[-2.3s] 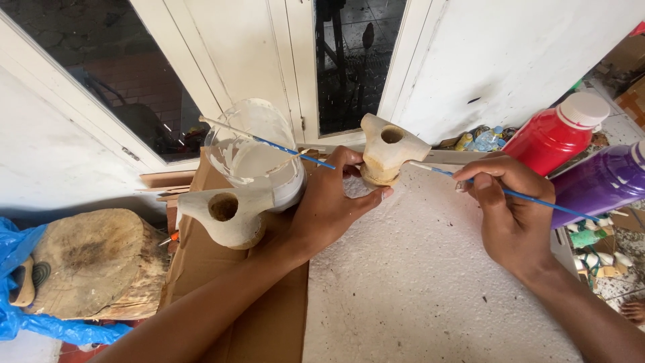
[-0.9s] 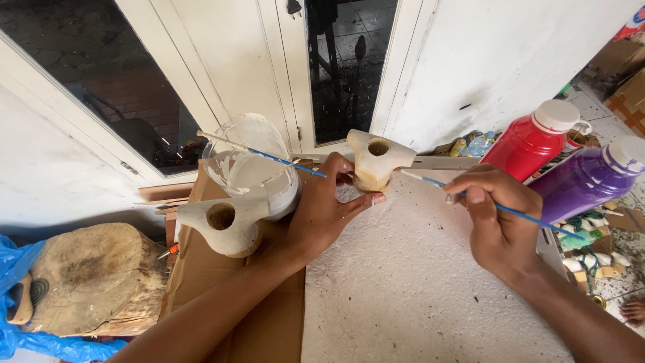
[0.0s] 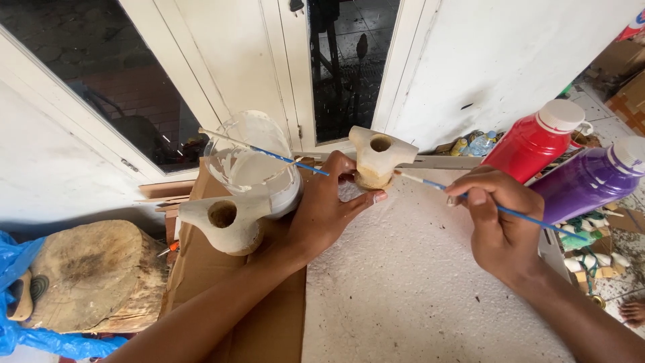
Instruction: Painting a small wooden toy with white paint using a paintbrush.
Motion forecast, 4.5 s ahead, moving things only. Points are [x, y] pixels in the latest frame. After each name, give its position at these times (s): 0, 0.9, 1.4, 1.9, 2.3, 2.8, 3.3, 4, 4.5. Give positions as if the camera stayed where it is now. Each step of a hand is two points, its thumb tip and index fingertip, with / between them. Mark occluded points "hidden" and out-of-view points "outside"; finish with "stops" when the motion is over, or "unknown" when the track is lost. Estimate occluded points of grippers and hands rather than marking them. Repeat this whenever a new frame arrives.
small wooden toy with a hole: [379, 157] [384, 163] [387, 161] [387, 162] [386, 161] [377, 169] [377, 178] [374, 164] [384, 159]
blue-handled paintbrush: [491, 206] [494, 215] [507, 209] [498, 211] [499, 201] [334, 88] [264, 115] [318, 84] [379, 92]
right hand: [477, 183]/[451, 190] [482, 198]/[454, 201] [497, 188]/[466, 193] [488, 190]/[457, 199] [489, 198]/[493, 192] [310, 98]/[315, 100] [252, 115]/[263, 121] [307, 83]/[314, 89] [383, 87]/[405, 87]

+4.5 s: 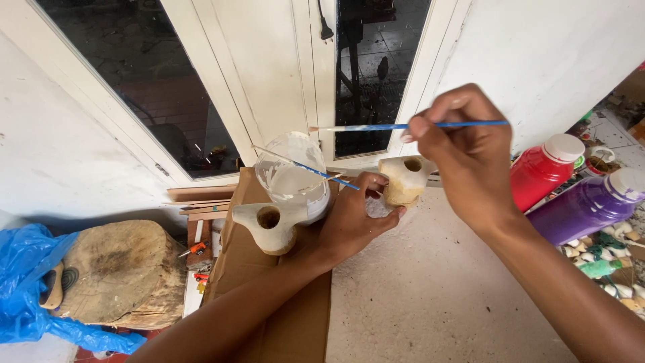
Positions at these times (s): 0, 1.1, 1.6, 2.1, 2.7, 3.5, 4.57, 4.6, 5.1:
blue-handled paintbrush: [408, 126] [392, 156] [495, 200] [473, 226] [488, 217] [469, 225] [473, 238] [472, 235] [494, 222]
right hand: [412, 123]/[430, 123] [393, 159]/[398, 162] [519, 216]/[509, 195] [460, 225]/[461, 219] [460, 205]/[457, 202] [440, 213]/[430, 204] [442, 218]/[430, 216] [443, 217]/[430, 215] [462, 204]/[447, 203]

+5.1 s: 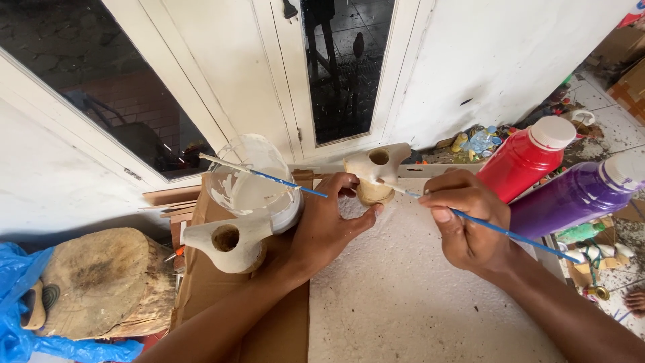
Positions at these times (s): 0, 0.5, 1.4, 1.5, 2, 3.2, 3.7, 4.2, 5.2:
blue-handled paintbrush: [477, 221] [474, 221] [405, 255] [420, 261] [426, 245] [488, 207] [490, 208] [456, 245] [486, 225]
right hand: [441, 203]/[424, 202] [437, 203]/[420, 202] [393, 215]/[381, 221] [391, 223]/[390, 224] [399, 215]/[389, 219] [451, 189]/[430, 192] [453, 189]/[434, 191] [425, 225]/[405, 224] [448, 206]/[428, 205]

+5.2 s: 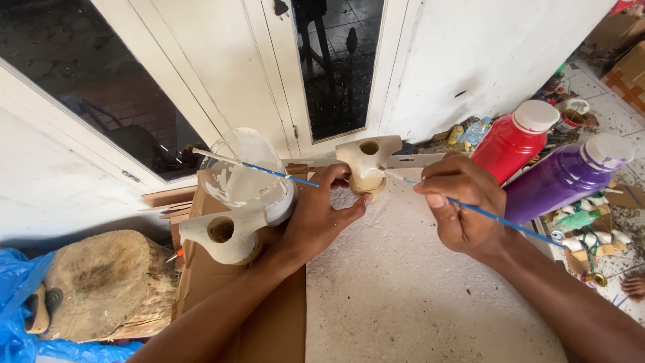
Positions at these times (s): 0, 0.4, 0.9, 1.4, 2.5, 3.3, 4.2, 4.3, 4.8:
blue-handled paintbrush: [472, 208] [466, 206] [481, 200] [463, 205] [436, 224] [437, 206] [463, 200] [470, 195] [467, 196]
right hand: [435, 191]/[416, 191] [431, 188]/[416, 189] [443, 181]/[424, 181] [428, 184]/[415, 183] [403, 198]/[391, 200] [405, 186]/[392, 186] [428, 185]/[411, 187] [433, 180]/[418, 182] [433, 179]/[414, 184]

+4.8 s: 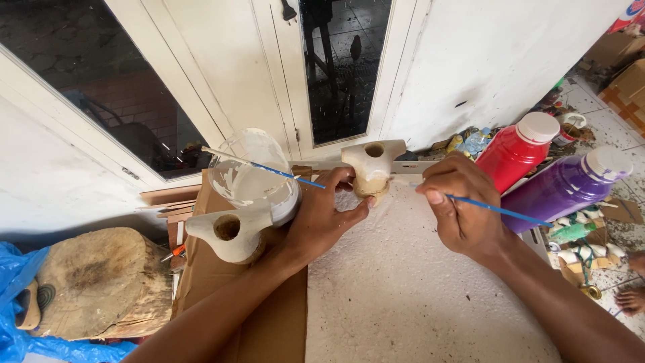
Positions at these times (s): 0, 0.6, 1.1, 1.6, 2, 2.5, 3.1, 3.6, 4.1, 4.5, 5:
blue-handled paintbrush: [472, 202] [462, 211] [474, 205] [475, 200] [472, 193] [483, 187] [460, 228] [392, 241] [431, 243] [442, 228] [479, 178]
right hand: [438, 185]/[420, 189] [429, 194]/[412, 199] [440, 184]/[423, 190] [443, 181]/[425, 186] [443, 176]/[424, 180] [454, 169]/[433, 172] [425, 209]/[410, 209] [383, 208]/[369, 212] [405, 213]/[403, 213] [409, 207]/[399, 207] [439, 169]/[446, 162]

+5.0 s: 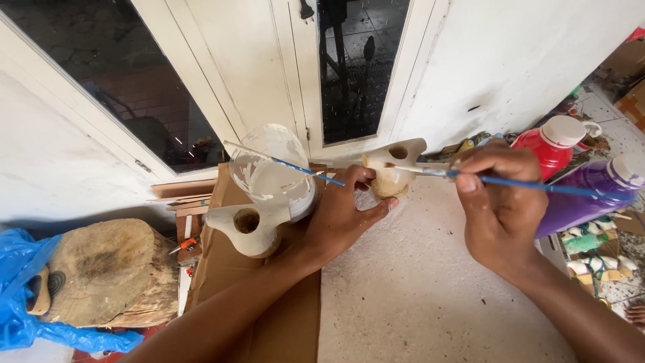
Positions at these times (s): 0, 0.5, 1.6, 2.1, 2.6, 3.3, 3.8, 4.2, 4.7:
small wooden toy with a hole: [393, 167] [386, 186] [386, 182] [387, 172] [383, 186] [382, 195] [379, 195] [384, 190] [384, 175]
blue-handled paintbrush: [504, 182] [331, 107] [292, 126] [321, 88] [308, 113] [296, 146] [310, 153] [289, 143] [328, 98]
left hand: [393, 203]/[374, 179] [389, 203]/[370, 181] [390, 202]/[372, 181] [390, 202]/[372, 180] [390, 203]/[373, 180] [388, 201]/[372, 190] [388, 201]/[372, 199] [388, 201]/[371, 182] [389, 204]/[373, 181]
right hand: [463, 171]/[469, 165] [303, 119]/[301, 127] [288, 135]/[289, 129] [307, 89]/[318, 94] [298, 122]/[314, 113] [325, 120]/[309, 142] [341, 115]/[313, 146] [288, 156]/[292, 152] [319, 94]/[327, 108]

